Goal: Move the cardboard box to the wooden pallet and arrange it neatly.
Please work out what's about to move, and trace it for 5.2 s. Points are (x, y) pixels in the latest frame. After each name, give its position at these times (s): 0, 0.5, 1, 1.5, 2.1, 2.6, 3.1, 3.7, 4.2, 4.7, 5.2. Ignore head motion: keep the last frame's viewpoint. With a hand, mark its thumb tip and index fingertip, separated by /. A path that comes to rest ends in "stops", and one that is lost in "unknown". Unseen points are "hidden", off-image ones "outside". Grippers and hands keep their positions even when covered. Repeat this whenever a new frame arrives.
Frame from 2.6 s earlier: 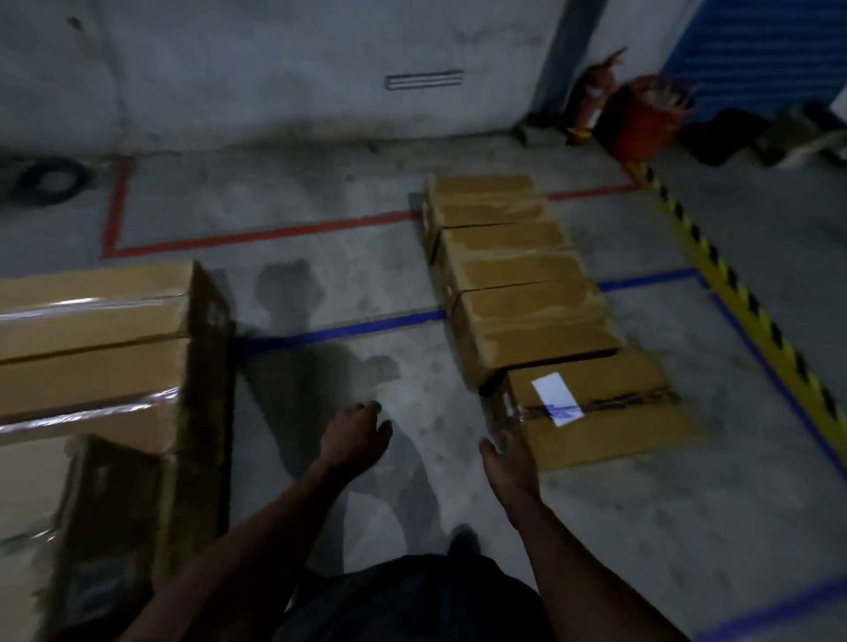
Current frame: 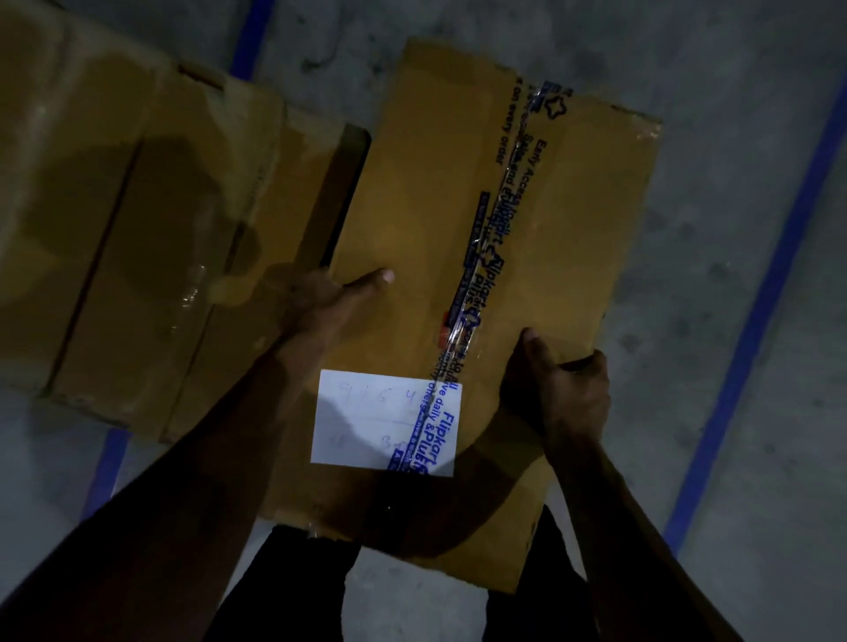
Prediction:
cardboard box with white label and printed tape: (470, 311) hidden hidden hidden hidden hidden hidden hidden hidden outside outside

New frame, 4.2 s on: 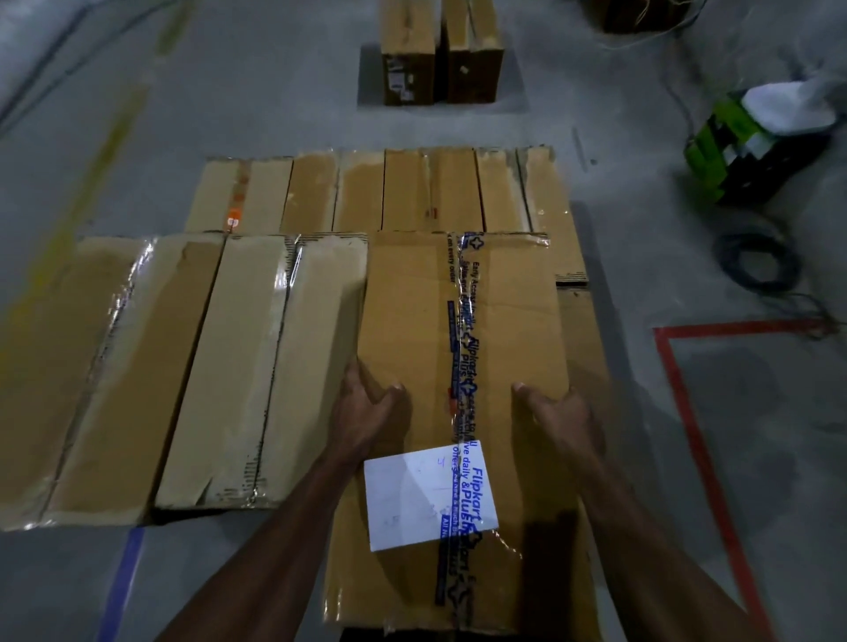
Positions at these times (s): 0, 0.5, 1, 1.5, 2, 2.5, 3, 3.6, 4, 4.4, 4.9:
cardboard box with white label and printed tape: (461, 421) (451, 402) (447, 393) (456, 387) (470, 374) (468, 370) (458, 375) (447, 351) (427, 353) stops
left hand: (402, 381)/(349, 353) (402, 364)/(354, 337) (396, 354)/(348, 336) (397, 359)/(351, 337) (397, 357)/(354, 338) (396, 353)/(355, 338) (393, 353)/(351, 338) (394, 452)/(361, 419) (430, 574)/(409, 549) (590, 616)/(564, 582) outside/(777, 539)
right hand: (517, 378)/(547, 391) (499, 343)/(530, 358) (493, 353)/(524, 348) (421, 305)/(443, 272) (352, 247)/(364, 229) (351, 244)/(363, 234) (419, 294)/(426, 270) (487, 513)/(498, 474) (574, 629)/(574, 610) outside outside

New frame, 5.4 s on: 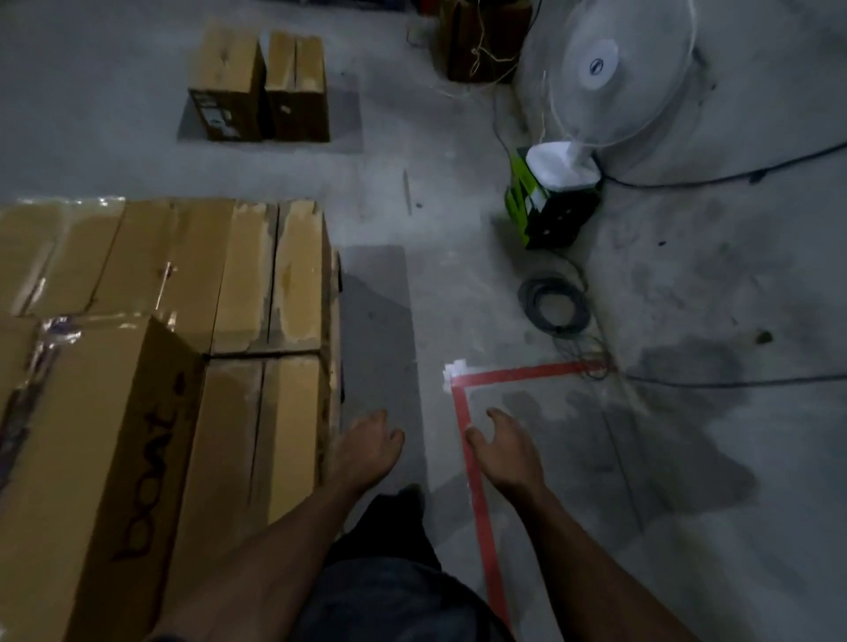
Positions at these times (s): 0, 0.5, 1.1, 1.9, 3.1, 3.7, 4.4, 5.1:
left hand: (392, 429)/(380, 442) (413, 227)/(401, 242) (376, 86)/(361, 93) outside outside outside (310, 40)/(319, 53) (309, 52)/(320, 63)
right hand: (472, 428)/(489, 416) (478, 213)/(490, 211) (425, 80)/(432, 83) outside outside outside (277, 40)/(262, 54) (284, 49)/(272, 61)

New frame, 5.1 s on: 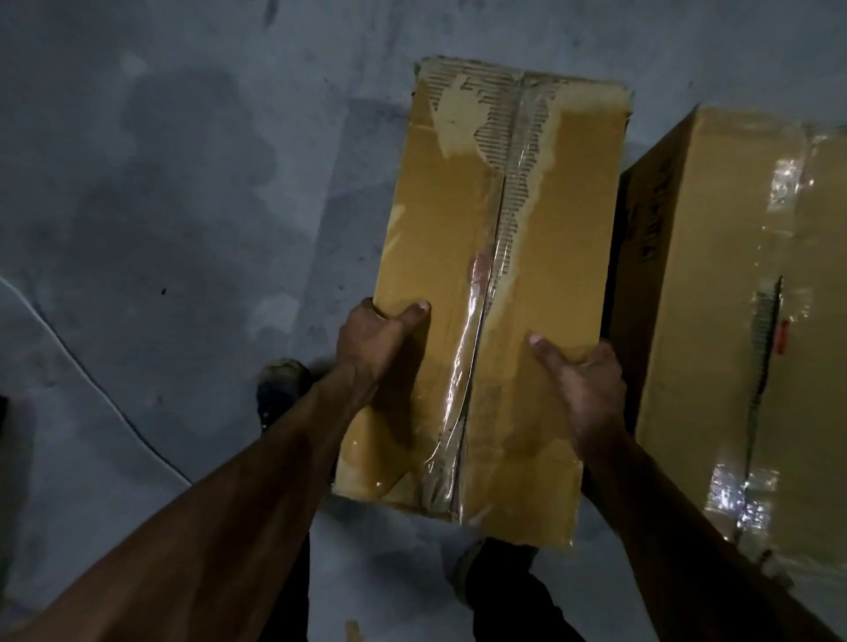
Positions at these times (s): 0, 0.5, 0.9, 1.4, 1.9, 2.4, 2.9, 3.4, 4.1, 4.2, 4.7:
cardboard box with torn top and clear tape: (487, 302) (471, 185) hidden hidden hidden hidden hidden hidden hidden hidden hidden
left hand: (426, 298)/(392, 301) outside unknown
right hand: (532, 335)/(578, 337) outside/(782, 6) unknown

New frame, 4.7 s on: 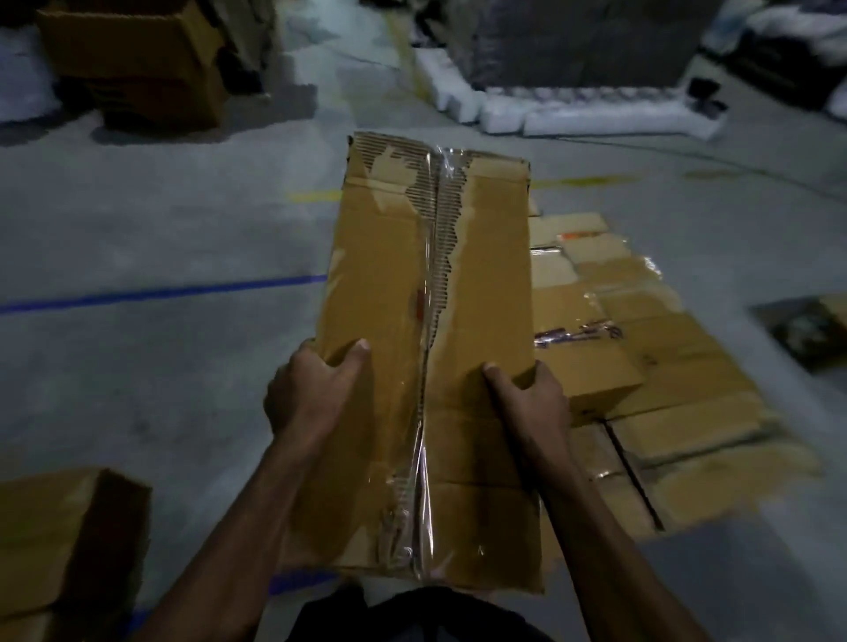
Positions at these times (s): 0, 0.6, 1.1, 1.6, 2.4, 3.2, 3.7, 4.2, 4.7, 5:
cardboard box with torn top and clear tape: (426, 360) (586, 443) (602, 529) (535, 543) (520, 526) (567, 506) (585, 495) (585, 497) (576, 498) (570, 497)
left hand: (360, 335)/(327, 349) (544, 373)/(509, 365) (601, 442)/(585, 390) (559, 441)/(553, 404) (537, 440)/(536, 396) (458, 446)/(482, 420) (414, 454)/(463, 424) (414, 450)/(457, 425) (417, 447)/(457, 413) (417, 449)/(456, 415)
right hand: (487, 358)/(510, 358) (657, 481)/(681, 507) (684, 570)/(695, 606) (597, 545)/(601, 578) (565, 530)/(584, 565) (463, 544)/(523, 571) (436, 527)/(511, 566) (438, 538)/(510, 570) (442, 539)/(511, 570) (440, 532)/(511, 565)

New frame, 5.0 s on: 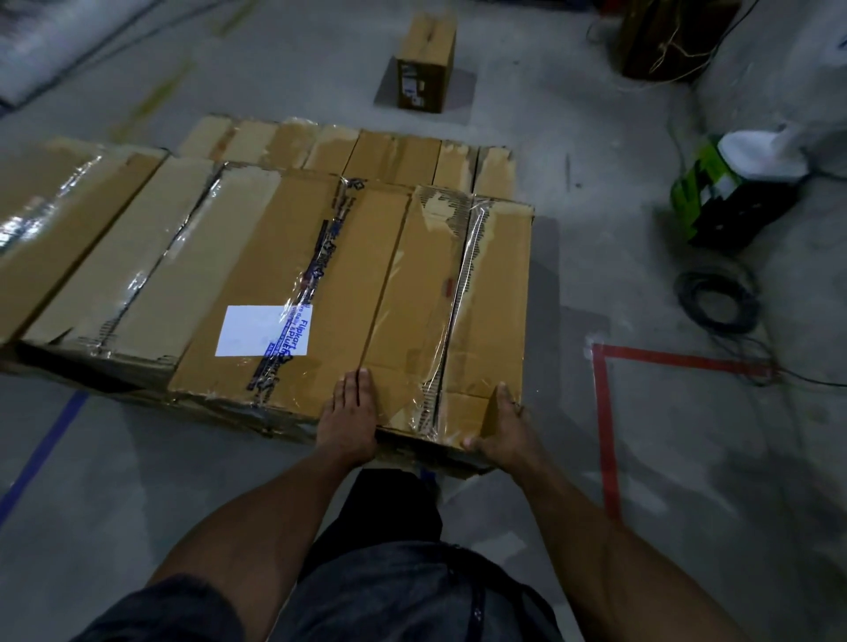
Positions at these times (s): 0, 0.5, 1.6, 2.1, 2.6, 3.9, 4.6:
cardboard box with torn top and clear tape: (450, 318) (447, 314) (465, 399) (465, 399) hidden hidden hidden
left hand: (370, 430)/(357, 370) (415, 423)/(403, 377) outside outside outside outside outside
right hand: (460, 438)/(505, 386) (519, 473)/(537, 464) outside outside unknown

